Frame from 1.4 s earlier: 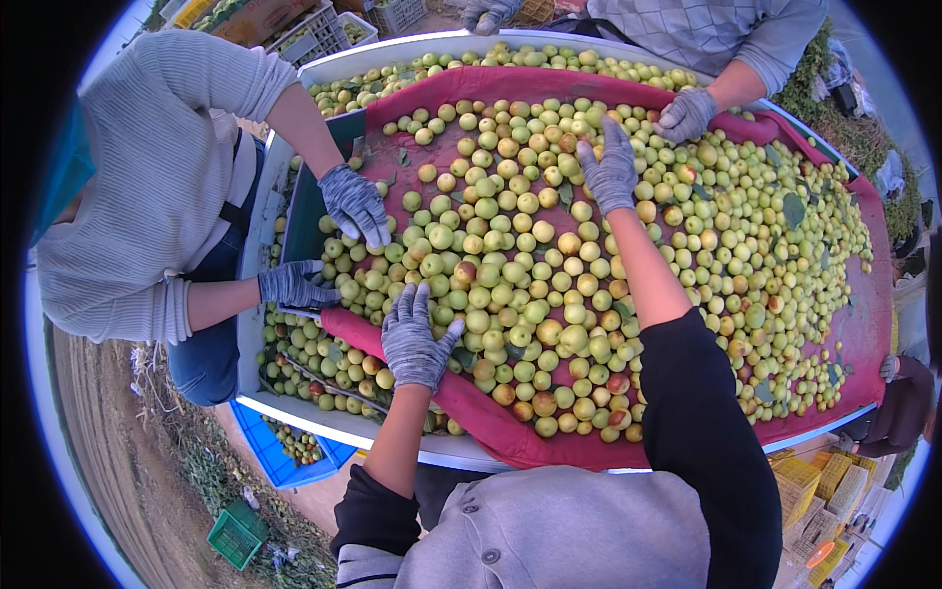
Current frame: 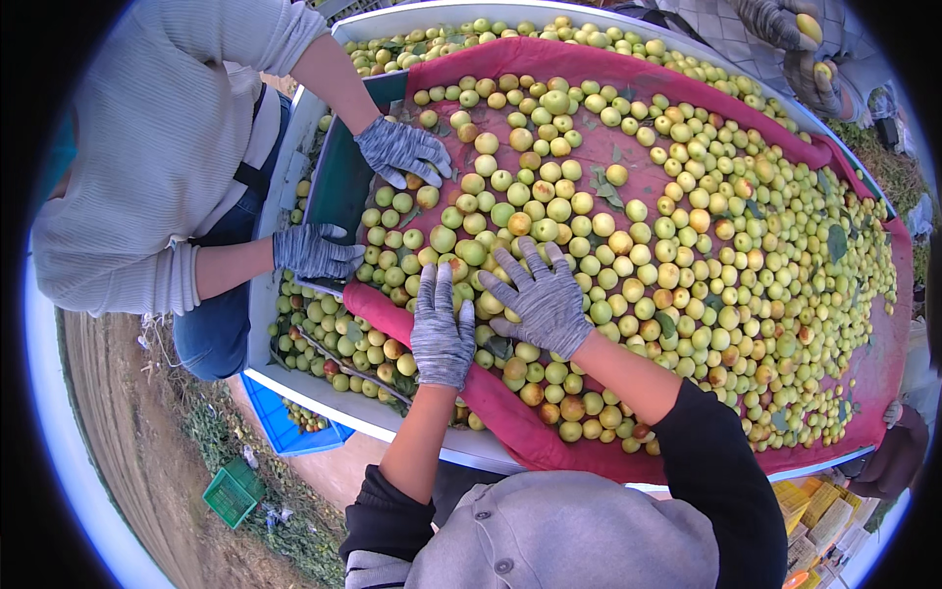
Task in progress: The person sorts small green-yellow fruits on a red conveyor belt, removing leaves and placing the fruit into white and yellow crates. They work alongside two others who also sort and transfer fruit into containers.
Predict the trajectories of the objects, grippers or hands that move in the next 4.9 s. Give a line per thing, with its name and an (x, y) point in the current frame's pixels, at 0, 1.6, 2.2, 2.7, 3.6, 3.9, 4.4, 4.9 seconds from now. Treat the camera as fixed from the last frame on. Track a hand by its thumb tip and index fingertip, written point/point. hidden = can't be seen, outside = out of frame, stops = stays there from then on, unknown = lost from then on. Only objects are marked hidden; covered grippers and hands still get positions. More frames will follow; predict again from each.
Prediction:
bunch of green-yellow fruits: (537, 265) (562, 312) (662, 330) (628, 338) (633, 310) (619, 314) (635, 321) (626, 323)
left hand: (468, 305)/(445, 265) (506, 323)/(500, 296) (494, 328)/(489, 297) (489, 327)/(485, 299) (534, 374)/(556, 339) (521, 381)/(522, 338) (549, 374)/(523, 312) (542, 293)/(537, 236)
right hand: (492, 319)/(483, 271) (592, 327)/(595, 289) (726, 317)/(751, 300) (653, 360)/(672, 324) (621, 397)/(634, 353) (800, 342)/(819, 332) (721, 353)/(745, 326) (663, 374)/(685, 337)

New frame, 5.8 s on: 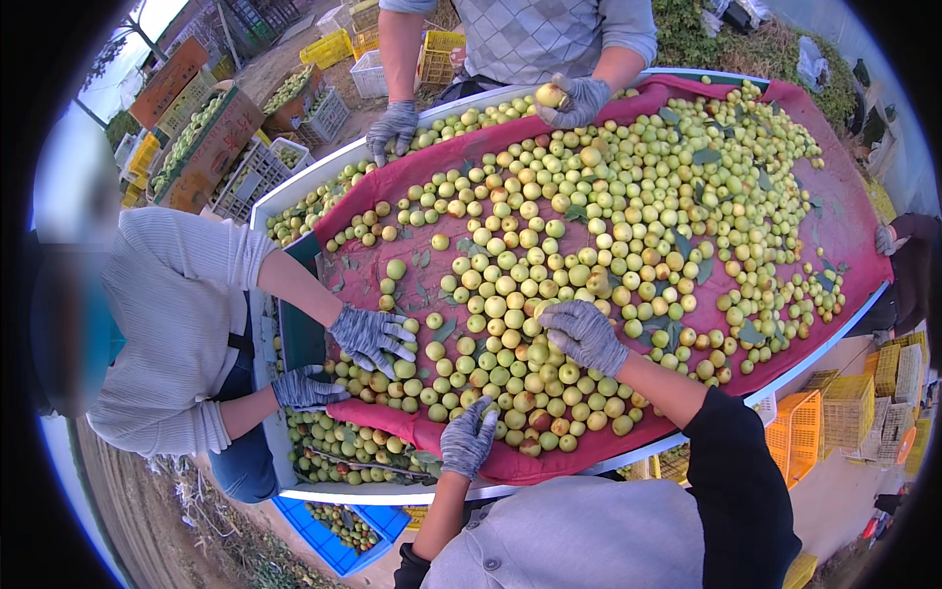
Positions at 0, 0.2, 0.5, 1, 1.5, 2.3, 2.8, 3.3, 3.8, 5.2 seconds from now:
small yellow fruit: hidden hidden hidden hidden hidden (500, 187) (442, 447) (309, 551) hidden hidden
bunch of green-yellow fruits: (530, 317) (540, 301) (537, 290) (539, 287) (541, 278) (524, 296) (524, 296) (524, 296) (517, 313) (512, 296)
left hand: (498, 416)/(487, 397) (486, 416)/(476, 399) (438, 379)/(429, 352) (392, 240)/(367, 193) (480, 400)/(470, 377) (474, 413)/(493, 399) (401, 439)/(422, 420) (331, 538)/(322, 547) (435, 331)/(399, 281) (455, 410)/(429, 381)
right hand: (551, 334)/(542, 318) (589, 238)/(583, 227) (615, 159)/(613, 149) (608, 180)/(610, 169) (558, 202)/(553, 191) (498, 196)/(508, 184) (460, 446)/(437, 418) (503, 439)/(484, 429) (521, 407)/(502, 398) (522, 286)/(526, 254)

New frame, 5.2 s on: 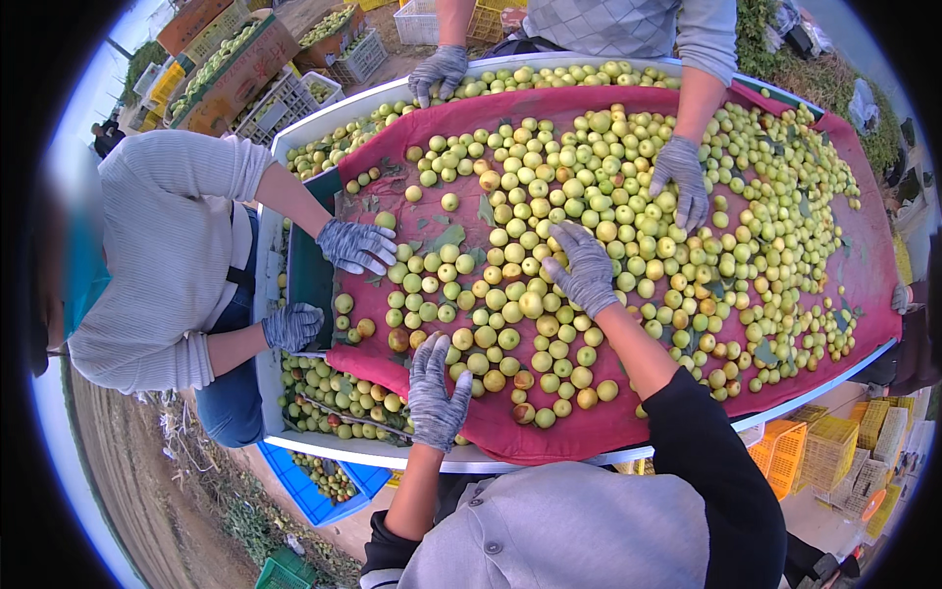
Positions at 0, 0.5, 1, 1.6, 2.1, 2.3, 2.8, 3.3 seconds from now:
bunch of green-yellow fruits: (537, 265) (499, 265) (598, 251) (576, 263) (570, 272) (523, 272) stops
left hand: (461, 376)/(439, 341) (405, 403)/(386, 378) (521, 398)/(515, 359) (523, 317)/(497, 264) (485, 370)/(487, 335) (491, 396)/(492, 366) (472, 354)/(482, 336) (501, 415)/(505, 348)
right hand: (550, 257)/(560, 225) (496, 243)/(495, 222) (668, 266)/(689, 249) (529, 317)/(522, 288) (574, 329)/(563, 310) (638, 485)/(626, 463) (386, 531)/(321, 528) (412, 550)/(391, 564)

